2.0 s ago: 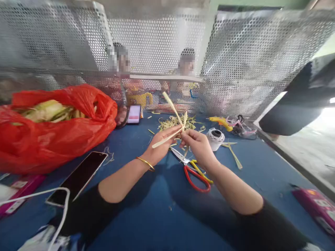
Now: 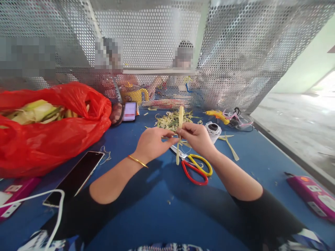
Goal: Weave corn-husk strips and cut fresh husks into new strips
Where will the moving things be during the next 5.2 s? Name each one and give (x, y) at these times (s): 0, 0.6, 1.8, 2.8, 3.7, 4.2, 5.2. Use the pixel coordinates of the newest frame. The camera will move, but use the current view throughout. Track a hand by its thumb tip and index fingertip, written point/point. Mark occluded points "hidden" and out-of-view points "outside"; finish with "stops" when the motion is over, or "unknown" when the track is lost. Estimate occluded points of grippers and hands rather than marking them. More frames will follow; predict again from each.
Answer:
woven corn-husk strips: (177, 135) (177, 141) (169, 134) (167, 135) (170, 132) (167, 132) (172, 131)
left hand: (175, 138)/(175, 136) (177, 139)/(174, 148) (175, 133)/(172, 129) (176, 133)/(171, 131) (172, 131)/(169, 132) (171, 129)/(168, 131) (175, 134)/(165, 131)
right hand: (177, 130)/(182, 139) (183, 128)/(183, 131) (164, 146)/(161, 148) (172, 137)/(169, 139) (175, 135)/(175, 132) (168, 138)/(169, 146) (178, 125)/(180, 132)

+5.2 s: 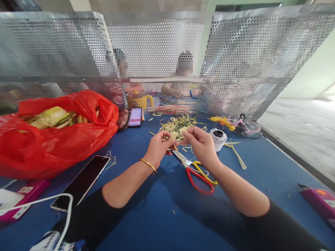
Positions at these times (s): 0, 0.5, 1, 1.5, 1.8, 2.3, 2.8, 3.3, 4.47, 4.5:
woven corn-husk strips: (176, 137) (177, 141) (178, 146) (187, 156) (186, 151) (177, 144) (173, 138) (168, 136) (178, 143) (179, 143)
left hand: (179, 140)/(169, 137) (181, 143)/(173, 141) (177, 152)/(177, 148) (187, 162)/(184, 169) (191, 159)/(182, 166) (182, 145)/(182, 148) (182, 141)/(177, 143) (176, 134)/(174, 138) (185, 143)/(185, 147) (186, 145)/(185, 148)
right hand: (182, 132)/(184, 139) (181, 140)/(185, 148) (180, 142)/(184, 148) (188, 127)/(190, 134) (186, 126)/(189, 133) (183, 139)/(183, 145) (167, 153)/(167, 156) (167, 164)/(163, 168) (179, 135)/(185, 142) (179, 134)/(185, 142)

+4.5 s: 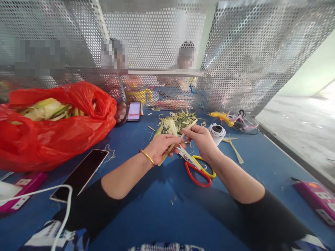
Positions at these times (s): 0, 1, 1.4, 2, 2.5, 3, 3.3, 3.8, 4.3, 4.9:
woven corn-husk strips: (178, 137) (175, 133) (173, 130) (173, 131) (172, 130) (177, 135) (177, 140) (181, 140) (178, 134) (174, 133)
left hand: (186, 139)/(185, 142) (177, 129)/(180, 132) (181, 133)/(179, 131) (178, 131)/(179, 130) (180, 128)/(175, 134) (188, 139)/(184, 144) (189, 143)/(185, 149) (193, 150)/(182, 160) (182, 133)/(182, 136) (180, 129)/(178, 133)
right hand: (180, 128)/(185, 136) (182, 130)/(183, 137) (171, 139)/(179, 147) (182, 125)/(185, 129) (190, 119)/(192, 124) (180, 130)/(183, 136) (190, 121)/(193, 115) (178, 135)/(182, 141) (183, 135)/(191, 142) (179, 130)/(187, 143)

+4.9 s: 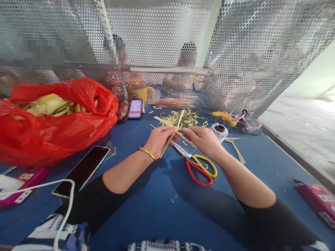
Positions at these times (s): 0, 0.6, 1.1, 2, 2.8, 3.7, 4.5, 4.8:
woven corn-husk strips: (176, 131) (180, 135) (184, 135) (181, 141) (175, 133) (176, 132) (182, 131) (182, 133)
left hand: (182, 127)/(181, 132) (185, 134)/(184, 139) (186, 134)/(185, 135) (181, 139)/(182, 146) (182, 128)/(179, 130) (177, 130)/(178, 129) (187, 136)/(182, 136) (192, 138)/(185, 136)
right hand: (182, 129)/(189, 142) (184, 127)/(186, 135) (187, 123)/(189, 130) (186, 128)/(186, 131) (178, 134)/(173, 137) (180, 135)/(183, 136) (186, 128)/(186, 136) (186, 131)/(186, 137)

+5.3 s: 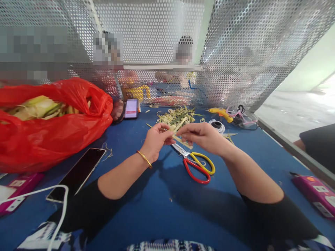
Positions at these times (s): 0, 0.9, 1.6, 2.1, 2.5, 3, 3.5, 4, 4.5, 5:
woven corn-husk strips: (175, 132) (177, 132) (177, 133) (177, 134) (178, 135) (180, 139) (183, 145) (183, 144) (180, 136) (170, 126)
left hand: (175, 134)/(169, 129) (176, 135)/(172, 131) (177, 136)/(172, 133) (177, 137)/(173, 132) (180, 139)/(177, 134) (183, 144)/(182, 142) (185, 151)/(183, 155) (194, 150)/(181, 156) (188, 140)/(182, 145) (178, 126)/(175, 127)
right hand: (183, 136)/(176, 137) (180, 136)/(184, 142) (185, 137)/(188, 142) (182, 138)/(188, 143) (182, 139)/(187, 145) (177, 134)/(182, 136) (185, 123)/(187, 128) (180, 125)/(181, 128) (179, 124)/(186, 132) (171, 136)/(179, 145)

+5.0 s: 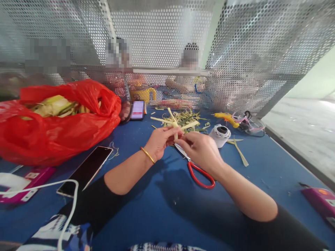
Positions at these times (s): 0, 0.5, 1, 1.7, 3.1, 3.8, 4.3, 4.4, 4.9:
woven corn-husk strips: (176, 128) (177, 128) (179, 129) (179, 134) (179, 129) (175, 127) (177, 129) (177, 130) (183, 134)
left hand: (184, 129)/(181, 130) (182, 128)/(180, 129) (183, 128)/(181, 130) (186, 129)/(182, 138) (185, 127)/(183, 128) (180, 126)/(180, 126) (188, 129)/(179, 129) (186, 129)/(179, 130) (191, 137)/(183, 144)
right hand: (177, 138)/(185, 148) (176, 146)/(179, 154) (184, 132)/(184, 137) (185, 126)/(189, 135) (177, 139)/(186, 150) (185, 128)/(192, 139) (182, 137)/(183, 147) (182, 136)/(185, 148) (184, 128)/(190, 136)

